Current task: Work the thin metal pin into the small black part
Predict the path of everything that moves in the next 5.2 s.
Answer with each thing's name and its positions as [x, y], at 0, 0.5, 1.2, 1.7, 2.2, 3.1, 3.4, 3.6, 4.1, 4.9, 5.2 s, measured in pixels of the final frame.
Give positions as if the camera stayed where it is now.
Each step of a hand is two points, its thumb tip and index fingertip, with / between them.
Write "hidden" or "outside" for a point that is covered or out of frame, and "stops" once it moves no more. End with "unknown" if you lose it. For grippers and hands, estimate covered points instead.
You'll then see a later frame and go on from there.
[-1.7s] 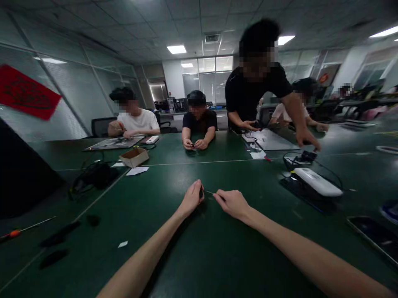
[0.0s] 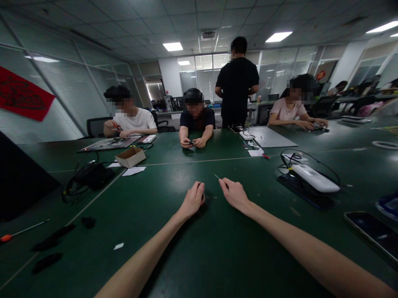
thin metal pin tool with black handle: [221, 181] [214, 195] [215, 195] [217, 192] [215, 192] [213, 193] [213, 193] [213, 194] [213, 196] [222, 182] [214, 193]
right hand: [221, 184]/[219, 191] [214, 196]/[217, 197] [214, 196]/[219, 198] [217, 191]/[220, 195] [216, 195]/[216, 191] [215, 198]/[214, 194] [214, 198]/[213, 193] [215, 199]/[212, 193] [215, 201]/[211, 194] [221, 186]/[220, 184] [215, 198]/[214, 192]

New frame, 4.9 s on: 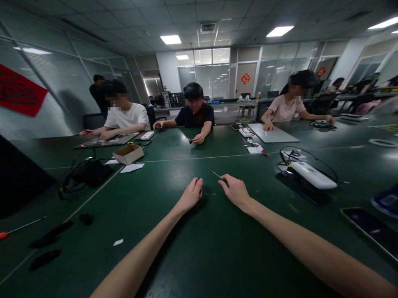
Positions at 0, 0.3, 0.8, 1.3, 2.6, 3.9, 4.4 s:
thin metal pin tool with black handle: [222, 179] [213, 190] [213, 191] [214, 192] [213, 191] [215, 186] [213, 189]
left hand: [201, 180]/[203, 186] [195, 177]/[200, 182] [199, 179]/[202, 185] [198, 179]/[202, 185] [200, 179]/[202, 186] [200, 179]/[201, 185] [194, 176]/[198, 183]
right hand: [220, 183]/[220, 181] [214, 195]/[213, 189] [214, 196]/[212, 190] [214, 196]/[212, 191] [214, 192]/[216, 192] [217, 192]/[211, 182] [215, 191]/[212, 188]

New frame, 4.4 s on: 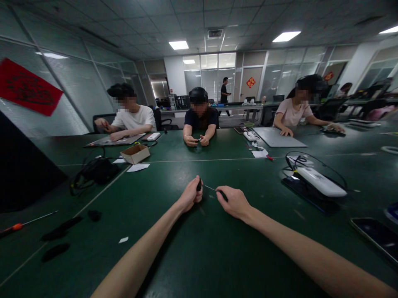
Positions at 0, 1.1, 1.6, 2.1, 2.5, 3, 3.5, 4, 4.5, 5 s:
thin metal pin tool with black handle: [217, 191] [215, 194] [215, 195] [216, 195] [218, 194] [223, 183] [215, 192] stops
right hand: [219, 194]/[216, 190] [218, 199]/[213, 191] [218, 200]/[212, 192] [219, 198]/[214, 195] [220, 193]/[217, 198] [221, 189]/[221, 183] [217, 196]/[214, 192] stops

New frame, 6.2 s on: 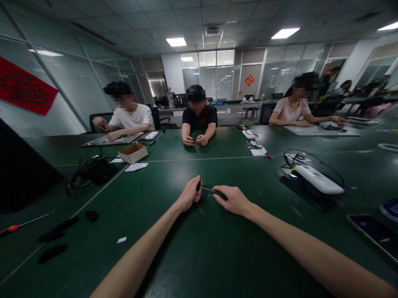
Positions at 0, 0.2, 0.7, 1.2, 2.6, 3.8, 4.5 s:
small black part: [198, 186] [199, 186] [200, 187] [199, 186] [199, 188] [202, 192] [202, 194]
thin metal pin tool with black handle: [215, 191] [215, 192] [215, 191] [225, 178] [215, 193] [218, 195] [218, 196]
left hand: [199, 178]/[202, 185] [199, 177]/[202, 185] [200, 177]/[203, 185] [199, 177]/[201, 185] [201, 178]/[203, 185] [205, 183]/[203, 189] [206, 185]/[204, 190]
right hand: [217, 196]/[213, 190] [217, 197]/[213, 191] [217, 196]/[213, 189] [225, 181]/[223, 178] [216, 199]/[213, 190] [218, 199]/[216, 194] [219, 201]/[217, 195]

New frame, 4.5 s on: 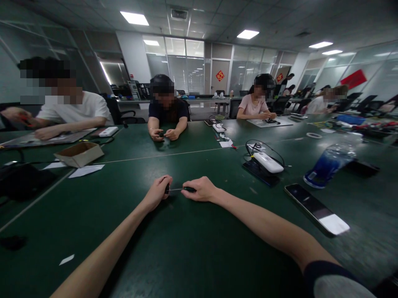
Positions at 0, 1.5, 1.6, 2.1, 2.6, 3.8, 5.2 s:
thin metal pin tool with black handle: [183, 189] [182, 189] [182, 189] [183, 187] [192, 171] [183, 187] [184, 185]
left hand: [171, 179]/[169, 185] [166, 176]/[169, 185] [165, 175]/[169, 185] [163, 175]/[168, 185] [165, 174]/[169, 185] stops
right hand: [184, 193]/[184, 188] [184, 192]/[182, 188] [184, 192]/[183, 188] [184, 190]/[184, 187] [190, 174]/[189, 175] [183, 189]/[184, 187] [184, 187]/[185, 186]

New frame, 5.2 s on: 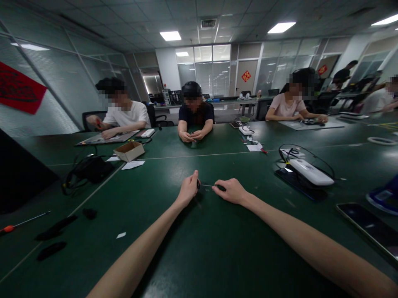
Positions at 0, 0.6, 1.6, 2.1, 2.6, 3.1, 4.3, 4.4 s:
thin metal pin tool with black handle: [215, 186] [214, 187] [215, 186] [215, 187] [219, 179] [215, 187] stops
right hand: [215, 189]/[215, 187] [215, 189]/[215, 187] [215, 189]/[215, 187] [215, 190]/[215, 188] [219, 180]/[218, 181] [215, 190]/[216, 188] stops

